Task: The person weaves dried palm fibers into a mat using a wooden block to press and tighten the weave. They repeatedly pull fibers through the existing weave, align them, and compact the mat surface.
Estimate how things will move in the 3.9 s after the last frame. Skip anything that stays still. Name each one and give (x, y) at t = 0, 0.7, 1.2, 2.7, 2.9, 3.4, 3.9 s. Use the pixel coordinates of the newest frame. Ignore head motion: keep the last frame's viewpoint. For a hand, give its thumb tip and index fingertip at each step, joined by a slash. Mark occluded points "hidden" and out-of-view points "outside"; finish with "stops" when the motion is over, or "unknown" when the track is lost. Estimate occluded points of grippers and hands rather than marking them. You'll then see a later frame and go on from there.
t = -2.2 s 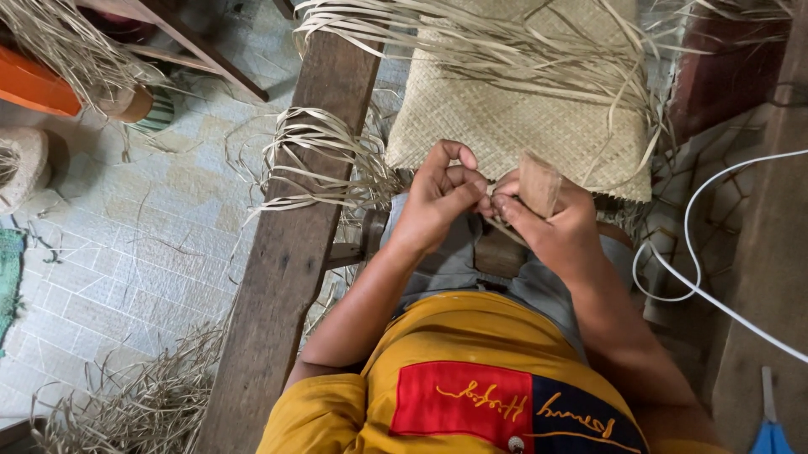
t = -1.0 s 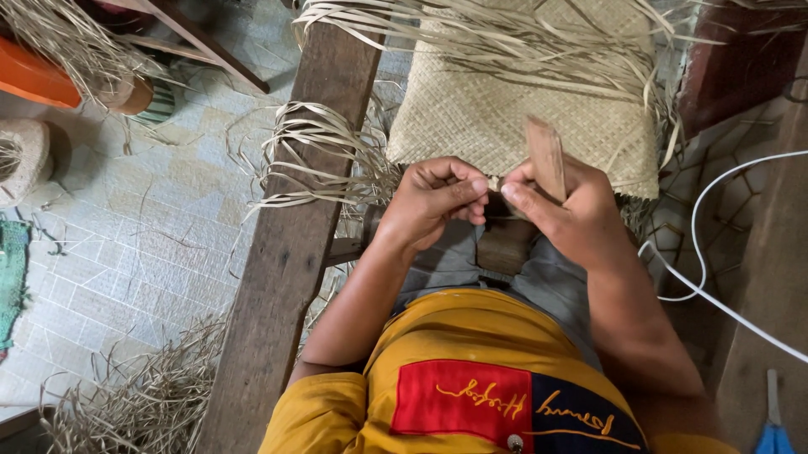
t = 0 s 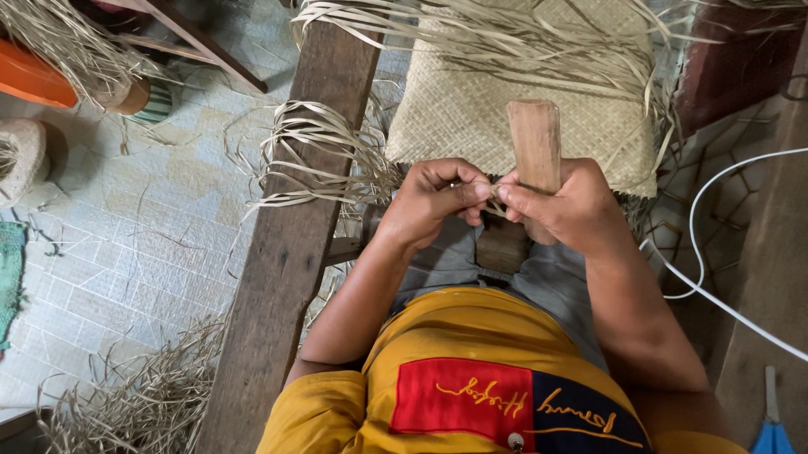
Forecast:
flat wooden block: (537, 168) (540, 171) (553, 167) (501, 178) (497, 186) (536, 189) (645, 193)
dried palm fiber strip: (494, 197) (493, 188) (494, 182) (449, 152) (434, 150) (418, 150) (490, 190)
left hand: (488, 188)/(486, 187) (486, 190)/(489, 187) (496, 198)/(489, 180) (424, 111)/(436, 116) (390, 103)/(402, 104) (314, 89)/(328, 83) (455, 123)/(457, 121)
right hand: (501, 192)/(507, 191) (499, 194)/(504, 193) (502, 187)/(508, 197) (469, 187)/(474, 204) (468, 195)/(474, 214) (526, 203)/(531, 211) (620, 193)/(639, 182)

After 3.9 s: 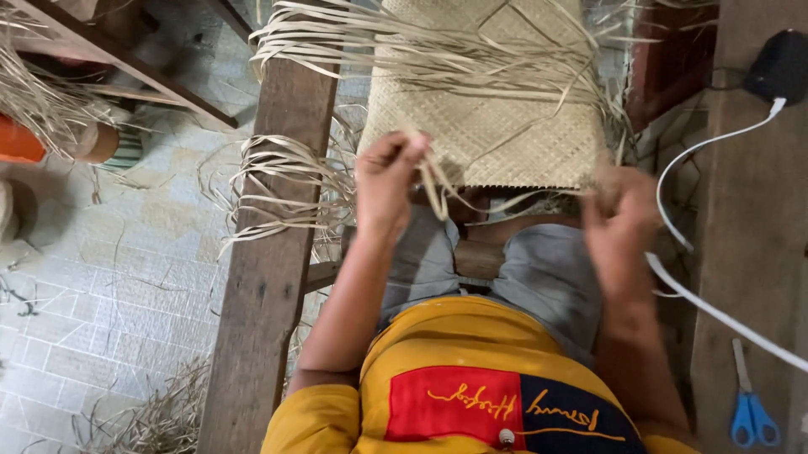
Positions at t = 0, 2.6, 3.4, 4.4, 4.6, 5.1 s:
flat wooden block: (606, 187) hidden (477, 145) (478, 135) (492, 126) (474, 164)
dried palm fiber strip: hidden hidden hidden (391, 205) (387, 202) (416, 187)
left hand: (419, 140)/(420, 138) (299, 149)/(311, 128) (381, 163)/(367, 158) (203, 307)/(203, 303) (141, 186)/(110, 149) (461, 106)/(462, 95)
right hand: (583, 189)/(599, 177) (583, 93)/(596, 51) (451, 174)/(460, 137) (460, 107)/(472, 105) (446, 117)/(477, 113) (447, 165)/(441, 177)

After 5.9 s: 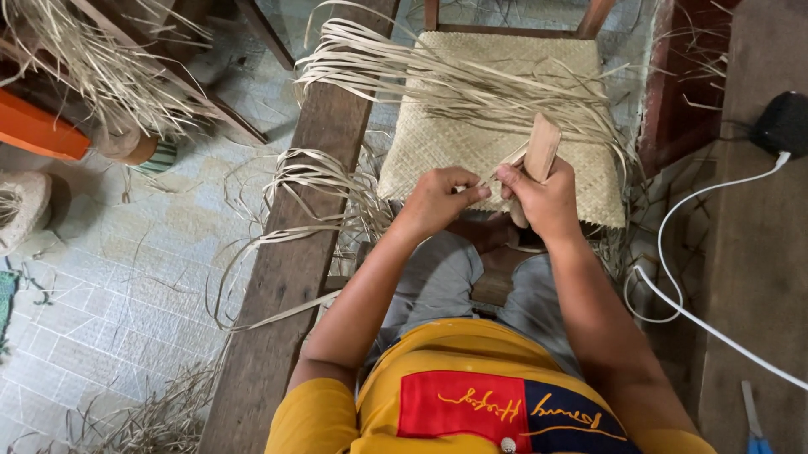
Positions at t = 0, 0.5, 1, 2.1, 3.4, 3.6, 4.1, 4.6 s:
flat wooden block: (535, 166) (536, 164) (512, 142) (578, 113) (555, 162) (502, 207) (573, 133) (500, 155)
dried palm fiber strip: (486, 187) (462, 202) (474, 214) (487, 228) (440, 193) (467, 222) (383, 258) (465, 230)
left hand: (483, 194)/(483, 189) (470, 204)/(469, 201) (481, 217)/(483, 224) (476, 246)/(482, 254) (434, 199)/(447, 205) (466, 209)/(469, 212) (444, 232)/(433, 235) (469, 237)/(459, 239)
right hand: (494, 167)/(507, 180) (508, 164)/(518, 165) (512, 122)/(525, 139) (570, 117)/(579, 118) (531, 145)/(522, 149) (462, 202)/(466, 204) (566, 113)/(567, 122) (477, 150)/(498, 145)

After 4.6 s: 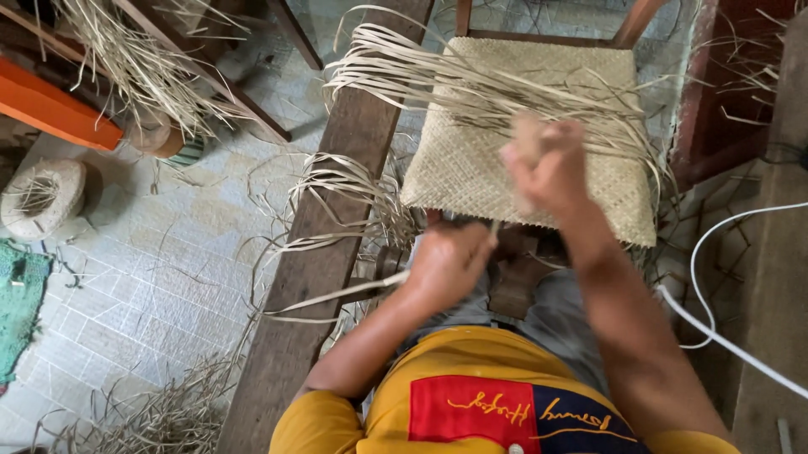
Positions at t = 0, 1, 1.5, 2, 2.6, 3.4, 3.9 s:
flat wooden block: (526, 161) (608, 135) (721, 111) (593, 164) (453, 221) (606, 106) (497, 227)
dried palm fiber strip: (486, 237) (503, 214) (625, 67) (572, 123) (509, 189) (472, 233) (489, 216)
left hand: (491, 244)/(481, 246) (446, 269)/(446, 288) (199, 193)/(179, 160) (345, 207)/(341, 216) (440, 253)/(433, 252) (391, 308)/(389, 327) (445, 228)/(451, 243)
right hand: (503, 156)/(525, 151) (606, 141)/(591, 147) (757, 68)/(768, 74) unknown

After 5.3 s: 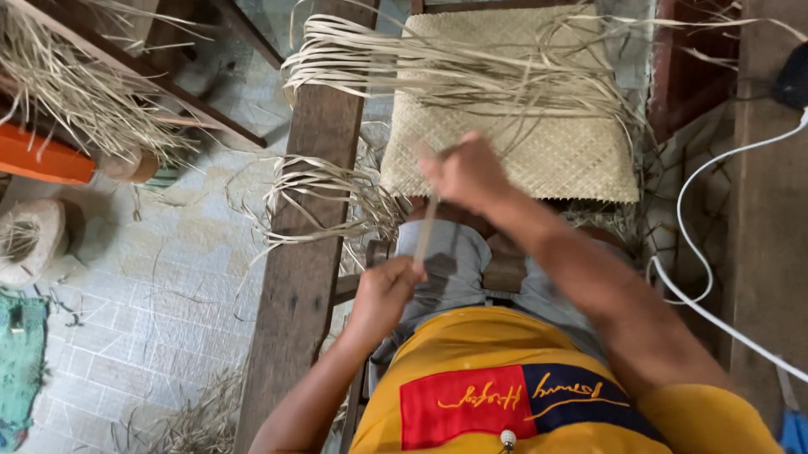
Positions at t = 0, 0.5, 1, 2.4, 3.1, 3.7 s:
flat wooden block: (432, 161) (470, 154) (491, 122) (602, 67) (404, 164) (432, 189)
dried palm fiber strip: (436, 202) (470, 203) (455, 172) (524, 149) (496, 153) (510, 160)
left hand: (416, 271)/(424, 284) (412, 275)/(415, 286) (348, 288)/(367, 294) (348, 244)/(340, 260) (409, 240)/(391, 261) (410, 241)/(401, 245)
right hand: (402, 178)/(439, 188) (466, 151)/(475, 165) (477, 122)/(489, 148) (590, 41)/(602, 67) (412, 168)/(430, 196) (421, 204)/(435, 206)

